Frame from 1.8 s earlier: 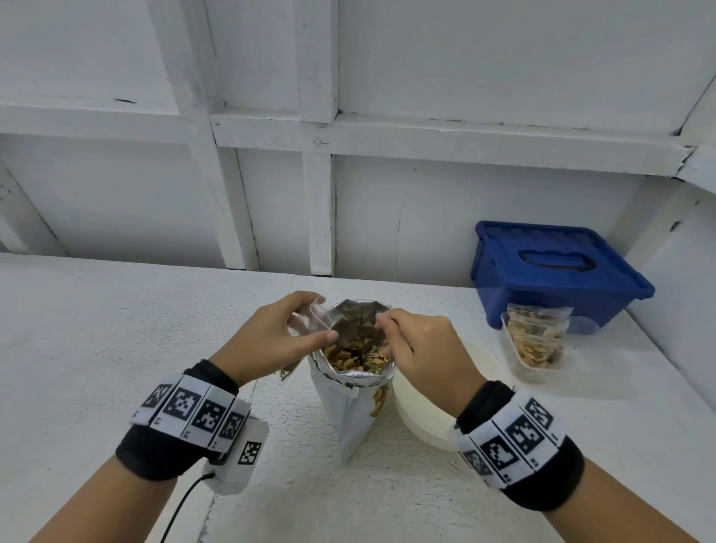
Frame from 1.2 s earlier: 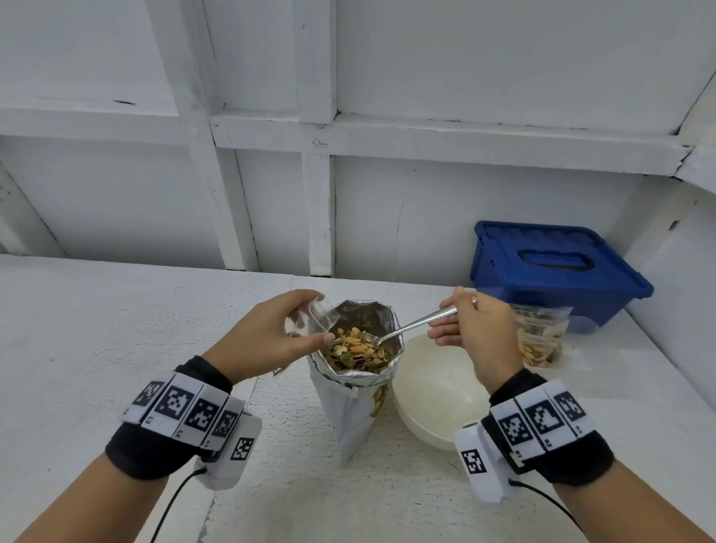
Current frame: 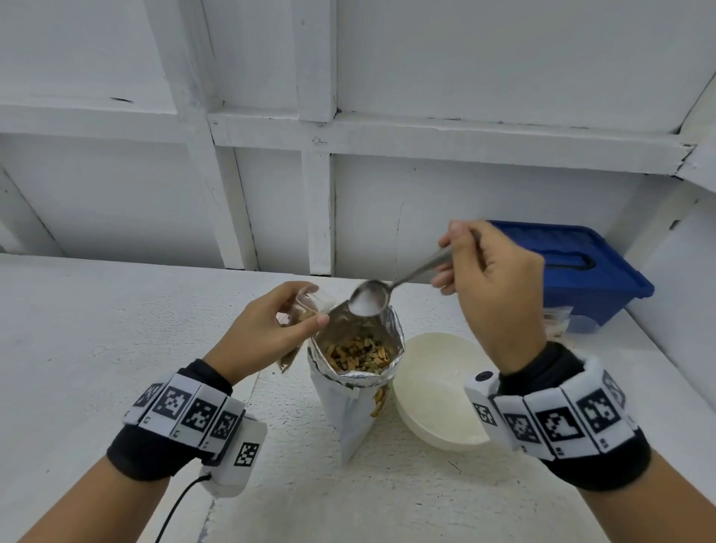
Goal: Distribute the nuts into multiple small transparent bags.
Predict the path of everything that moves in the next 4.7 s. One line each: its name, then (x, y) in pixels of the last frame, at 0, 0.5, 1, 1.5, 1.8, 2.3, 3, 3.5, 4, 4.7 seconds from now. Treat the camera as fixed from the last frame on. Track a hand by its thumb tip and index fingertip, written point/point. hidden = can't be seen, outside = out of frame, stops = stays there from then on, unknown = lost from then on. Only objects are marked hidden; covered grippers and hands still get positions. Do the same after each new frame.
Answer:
metal spoon: (412, 275) (378, 342) (403, 333) (427, 307) (416, 292) (401, 249) (373, 358) stops
small transparent zip bag: (301, 320) (300, 329) (304, 323) (313, 322) (328, 321) (313, 320) (325, 295) (372, 289) (477, 246) (577, 341)
left hand: (331, 315)/(323, 286) (334, 326)/(328, 296) (337, 330)/(331, 293) (337, 341)/(336, 294) (356, 341)/(355, 297) (338, 319)/(338, 288) (347, 274)/(335, 261) (359, 266)/(364, 268) (319, 272)/(324, 274) (300, 374)/(286, 349)
right hand: (455, 227)/(437, 238) (382, 310)/(374, 324) (446, 290)/(429, 311) (494, 262)/(472, 281) (474, 239)/(454, 264) (455, 185)/(432, 211) (390, 292)/(393, 301) (375, 300)/(368, 292) (495, 239)/(486, 238) (599, 335)/(588, 338)

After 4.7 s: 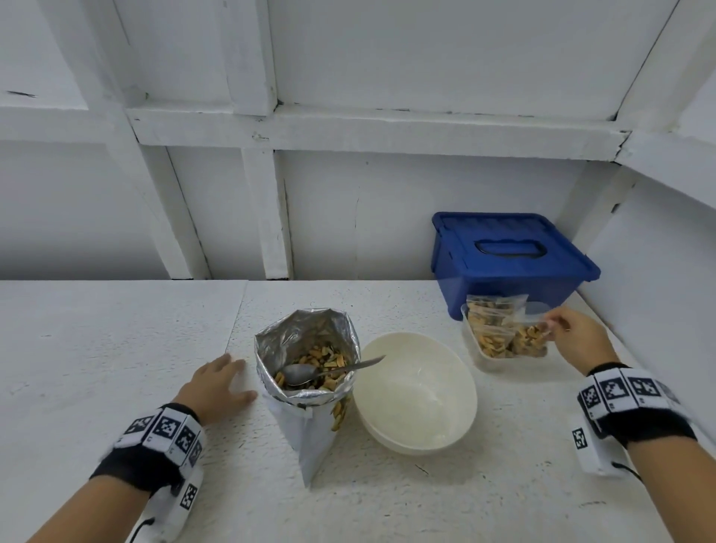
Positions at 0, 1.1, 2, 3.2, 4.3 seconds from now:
small transparent zip bag: (530, 336) (500, 357) stops
small transparent zip bag: hidden hidden (413, 287) (303, 325) (295, 341)
left hand: (258, 390)/(244, 363) (256, 391)/(245, 357) (275, 293)/(281, 272) (336, 344)/(324, 280) (329, 380)/(316, 290)
right hand: (553, 322)/(543, 326) (396, 416)/(393, 378) (411, 274)/(388, 280) (317, 311)/(300, 322) (321, 341)/(298, 333)

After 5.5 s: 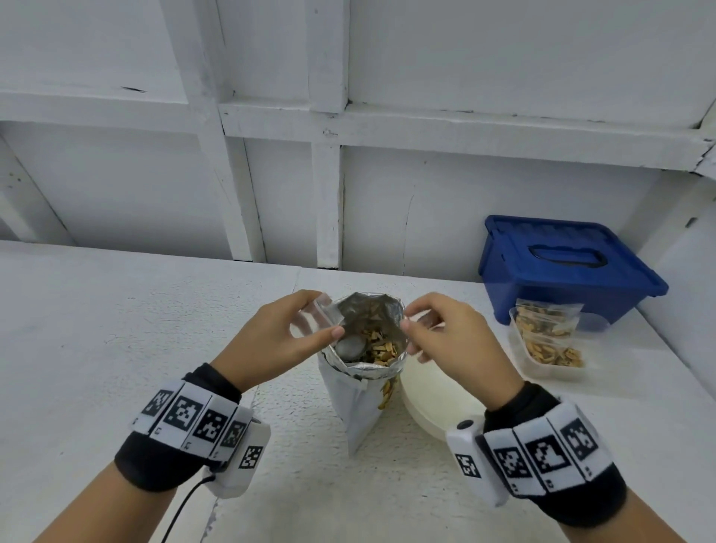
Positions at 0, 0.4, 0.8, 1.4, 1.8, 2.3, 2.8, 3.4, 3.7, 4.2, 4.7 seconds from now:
metal spoon: (369, 343) (388, 318) (383, 329) (419, 316) (429, 299) (409, 294) (391, 263) (384, 315) (384, 328) (412, 322) (438, 291)
small transparent zip bag: (318, 317) (320, 317) (319, 316) (329, 316) (334, 319) (348, 318) (353, 310) (316, 316) (316, 316) (321, 310) (336, 317)
left hand: (342, 332)/(339, 302) (344, 332)/(342, 306) (345, 330)/(340, 302) (350, 338)/(347, 295) (363, 348)/(354, 299) (373, 341)/(367, 295) (383, 333)/(366, 283) (353, 318)/(334, 287) (351, 319)/(336, 285) (349, 329)/(343, 284) (360, 340)/(355, 294)
right hand: (401, 317)/(399, 313) (395, 287)/(385, 288) (388, 311)/(378, 319) (465, 290)/(451, 294) (479, 273)/(465, 275) (448, 267)/(433, 271) (411, 221)/(399, 233) (393, 305)/(380, 303) (391, 310)/(379, 315) (454, 293)/(439, 299) (492, 264)/(477, 265)

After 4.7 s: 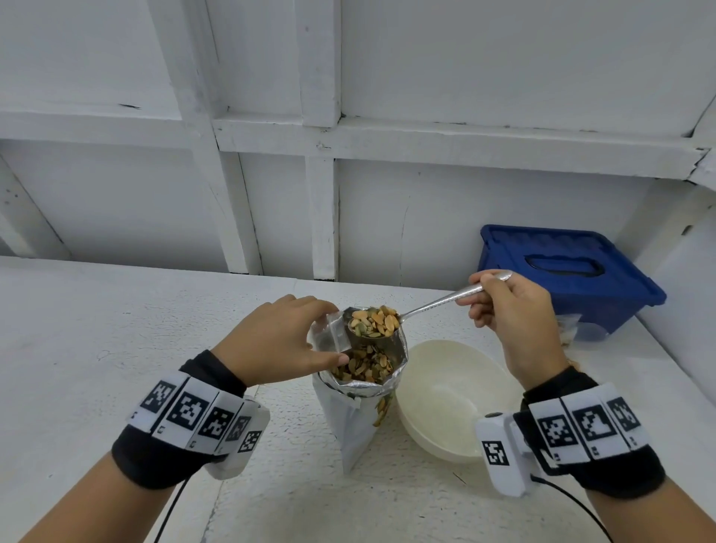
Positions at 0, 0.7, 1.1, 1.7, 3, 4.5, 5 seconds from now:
metal spoon: (431, 306) (392, 268) (391, 320) (392, 343) (414, 261) (384, 368) (384, 368)
small transparent zip bag: (328, 334) (330, 317) (302, 330) (302, 333) (331, 320) (383, 305) (400, 308)
left hand: (351, 358)/(348, 309) (364, 330)/(343, 300) (340, 324)/(324, 299) (337, 332)/(327, 301) (355, 332)/(347, 299) (363, 269)/(374, 264) (363, 270)/(374, 270)
right hand: (485, 277)/(470, 279) (432, 225)/(412, 229) (414, 296)/(397, 295) (419, 316)/(405, 325) (466, 213)/(448, 218) (393, 306)/(379, 295) (418, 276)/(407, 276)

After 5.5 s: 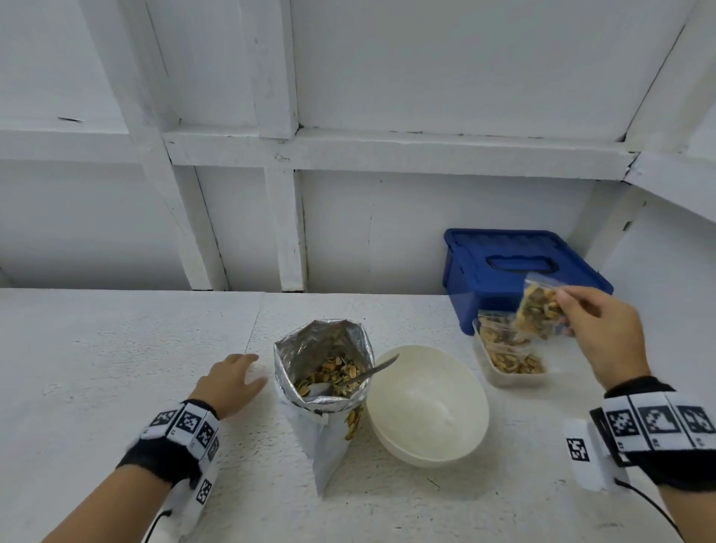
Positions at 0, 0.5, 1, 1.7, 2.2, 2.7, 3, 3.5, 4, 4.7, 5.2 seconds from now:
small transparent zip bag: (541, 307) (565, 319) (544, 322) (516, 329) stops
small transparent zip bag: hidden hidden hidden hidden hidden hidden (418, 422) (449, 324) (341, 305) (323, 350) (289, 350)
clear plastic tray with filled nut bags: (517, 353) (517, 353) (517, 353) (516, 350) (493, 351) (474, 363) stops
left hand: (264, 377)/(255, 356) (271, 398)/(260, 367) (265, 404)/(254, 376) (262, 400)/(255, 374) (264, 399)/(259, 376) (272, 399)/(264, 364) (273, 398)/(264, 363) (261, 353)/(251, 335) (377, 326)/(340, 251) (360, 388)/(352, 302) (319, 369)/(309, 329)
right hand: (562, 292)/(553, 288) (597, 314)/(593, 312) (570, 328)/(563, 325) (573, 358)/(565, 347) (539, 348)/(549, 335) (407, 414)/(412, 383) (419, 411)/(421, 409) (447, 335)/(447, 338) (361, 324)/(357, 320) (341, 343)/(323, 340) (352, 329)/(341, 323)

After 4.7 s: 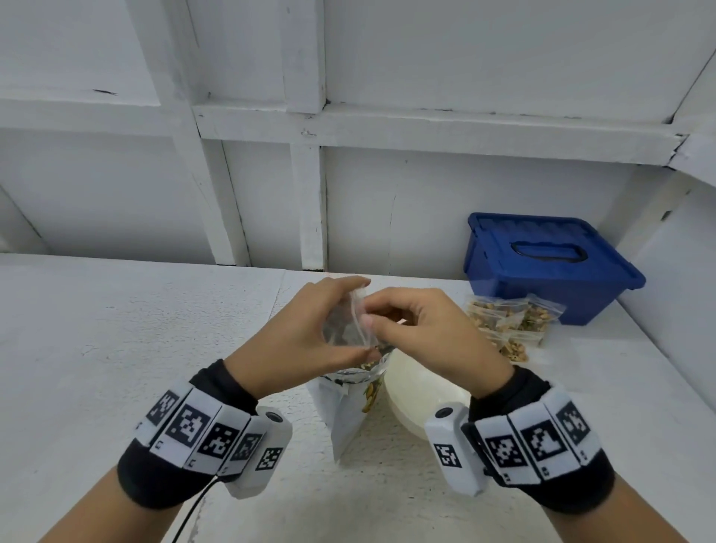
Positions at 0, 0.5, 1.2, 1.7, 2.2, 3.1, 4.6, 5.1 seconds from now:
metal spoon: (372, 354) (372, 354) (363, 325) (376, 345) (406, 323) (391, 294) (383, 334) (418, 309)
small transparent zip bag: (348, 321) (315, 319) (296, 327) (299, 329) (299, 318) (323, 321) (299, 312) (301, 314)
left hand: (384, 358)/(378, 276) (344, 338)/(335, 301) (324, 343)/(314, 310) (332, 346)/(318, 311) (327, 334)/(314, 295) (348, 345)/(340, 303) (337, 317)/(317, 290) (331, 339)/(318, 291)
right hand: (366, 315)/(348, 311) (377, 302)/(366, 297) (384, 310)/(375, 310) (400, 307)/(385, 326) (457, 286)/(439, 299) (438, 252)/(421, 267) (411, 295)/(398, 313) (474, 267)/(454, 283)

